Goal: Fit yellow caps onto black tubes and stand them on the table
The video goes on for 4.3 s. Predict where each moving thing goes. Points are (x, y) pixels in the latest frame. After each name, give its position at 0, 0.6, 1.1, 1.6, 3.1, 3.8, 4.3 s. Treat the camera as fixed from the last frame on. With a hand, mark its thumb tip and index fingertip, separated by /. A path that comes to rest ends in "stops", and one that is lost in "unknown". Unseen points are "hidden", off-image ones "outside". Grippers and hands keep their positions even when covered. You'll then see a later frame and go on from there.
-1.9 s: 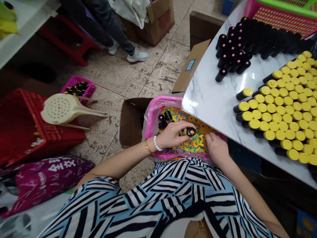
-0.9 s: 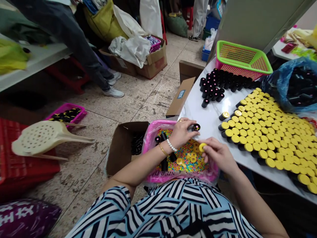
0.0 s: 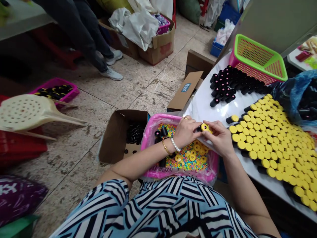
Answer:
black tube: (200, 128) (199, 130) (204, 132) (202, 130) (239, 103) (236, 110) (235, 114)
yellow cap: (205, 128) (204, 127) (207, 130) (206, 128) (245, 100) (242, 108) (240, 112)
left hand: (205, 132)/(201, 128) (204, 131)/(201, 129) (209, 127)/(206, 133) (207, 134)/(207, 123) (174, 141)/(173, 133) (172, 150)/(172, 147) (173, 152)/(174, 151)
right hand: (204, 131)/(204, 122) (204, 129)/(202, 123) (204, 131)/(202, 124) (206, 133)/(205, 122) (237, 103)/(237, 100) (225, 121)/(226, 115) (195, 162)/(191, 160)

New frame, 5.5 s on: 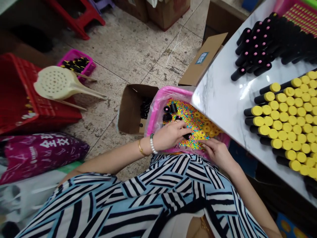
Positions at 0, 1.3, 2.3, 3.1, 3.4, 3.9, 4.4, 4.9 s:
black tube: (187, 135) (208, 127) (197, 127) (201, 118) (198, 129) (199, 133) (204, 129) (214, 102)
yellow cap: (203, 143) (228, 123) (227, 123) (226, 122) (226, 122) (226, 122) (229, 121) (221, 101)
left hand: (184, 135)/(191, 131) (203, 121)/(214, 121) (194, 123)/(204, 122) (200, 124)/(205, 115) (197, 131)/(204, 124) (194, 128)/(204, 124) (202, 131)/(212, 123) (216, 106)/(219, 98)
right hand: (205, 145)/(198, 142) (227, 127)/(226, 117) (226, 126)/(226, 117) (224, 125)/(226, 115) (224, 126)/(225, 116) (224, 126)/(225, 116) (226, 124)/(228, 114) (218, 106)/(219, 93)

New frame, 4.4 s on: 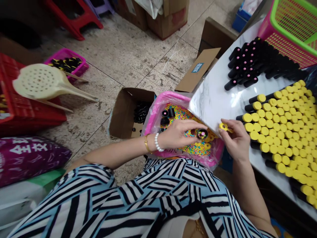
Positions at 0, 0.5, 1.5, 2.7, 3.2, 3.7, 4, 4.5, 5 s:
black tube: (201, 134) (210, 108) (211, 110) (211, 107) (208, 110) (210, 108) (275, 80) (262, 94) (262, 94)
yellow cap: (223, 126) (217, 108) (216, 108) (216, 107) (213, 111) (216, 107) (287, 76) (269, 93) (269, 93)
black tube: (230, 85) (230, 85) (230, 85) (230, 85) (230, 85) (230, 85) (230, 85) (227, 96) (204, 118)
left hand: (200, 136)/(209, 127) (211, 112)/(214, 105) (219, 104)/(216, 110) (214, 113)/(218, 107) (213, 115)/(211, 108) (213, 114)/(212, 110) (220, 107)/(220, 96) (227, 101)/(230, 94) (187, 136)/(188, 134)
right hand: (221, 129)/(223, 120) (214, 112)/(215, 101) (213, 111)/(214, 99) (215, 103)/(219, 104) (217, 92)/(218, 94) (213, 107)/(214, 101) (274, 79)/(278, 76) (262, 105)/(263, 98) (200, 145)/(199, 143)

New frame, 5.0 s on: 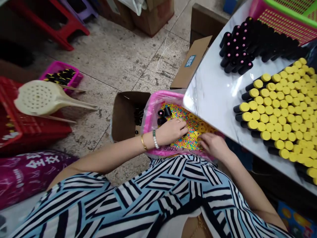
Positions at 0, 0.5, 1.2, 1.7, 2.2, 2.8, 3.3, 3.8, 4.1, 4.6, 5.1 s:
black tube: (201, 113) (185, 134) (182, 139) (186, 135) (199, 130) (203, 110) (203, 112) (204, 112) (205, 105) (203, 111) (203, 103)
yellow cap: hidden hidden (202, 142) (205, 139) (209, 140) (209, 109) (208, 109) (208, 109) (209, 101) (209, 110) (209, 102)
left hand: (186, 134)/(186, 131) (185, 138)/(188, 132) (181, 140)/(188, 136) (185, 137)/(191, 133) (197, 130)/(206, 124) (204, 114)/(212, 106) (211, 110)/(214, 107) (213, 105)/(209, 108) (214, 96)/(208, 104) (207, 115)/(211, 108) (211, 107)/(212, 100)
right hand: (200, 141)/(199, 139) (198, 140)/(200, 134) (202, 143)/(198, 143) (206, 141)/(200, 134) (212, 140)/(210, 132) (211, 104)/(210, 103) (211, 105)/(210, 106) (211, 107)/(211, 106) (209, 105)/(213, 100) (216, 104)/(212, 104) (220, 107)/(222, 102)

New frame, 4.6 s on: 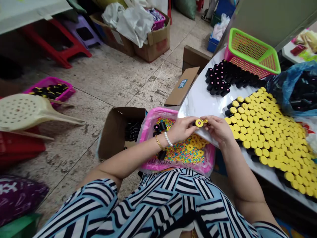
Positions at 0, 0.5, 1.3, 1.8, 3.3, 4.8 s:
black tube: (195, 124) (194, 117) (219, 116) stops
yellow cap: (199, 123) (199, 116) (224, 114) stops
black tube: hidden hidden (167, 135) hidden (197, 121) (193, 118)
yellow cap: hidden hidden hidden (193, 146) (206, 140) (197, 116)
left hand: (198, 127)/(201, 121) (201, 120)/(201, 115) (172, 138)/(166, 136) (181, 150)/(181, 150) (195, 126)/(199, 119) (193, 119)/(201, 113)
right hand: (205, 118)/(201, 118) (207, 120)/(209, 117) (190, 147)/(188, 143) (194, 148)/(193, 148) (207, 135)/(207, 135) (199, 110)/(201, 114)

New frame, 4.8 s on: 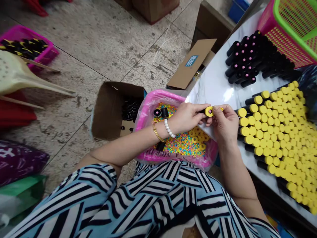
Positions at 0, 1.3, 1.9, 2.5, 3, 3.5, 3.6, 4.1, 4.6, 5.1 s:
black tube: (203, 112) (203, 113) (203, 114) (201, 114) (239, 106) stops
yellow cap: (210, 112) (210, 112) (209, 114) (231, 110) (247, 106) stops
black tube: hidden hidden hidden hidden hidden (167, 129) (170, 128) (177, 136) (184, 143) (197, 141)
yellow cap: hidden hidden hidden hidden hidden hidden hidden (196, 145) (202, 153) (210, 155)
left hand: (205, 115)/(216, 109) (212, 120)/(217, 111) (211, 119)/(210, 113) (201, 118)/(205, 117) (238, 108)/(239, 109) (173, 133)/(162, 129) (174, 134)/(166, 129) (183, 144)/(184, 142) (184, 145)/(188, 144) (197, 146)/(203, 139)
right hand: (215, 106)/(216, 111) (223, 111)/(216, 110) (208, 110)/(214, 111) (215, 95)/(212, 88) (219, 149)/(217, 144) (199, 147)/(199, 145) (195, 144)/(198, 141) (198, 146)/(199, 145) (204, 153)/(203, 150) (211, 154)/(212, 147)

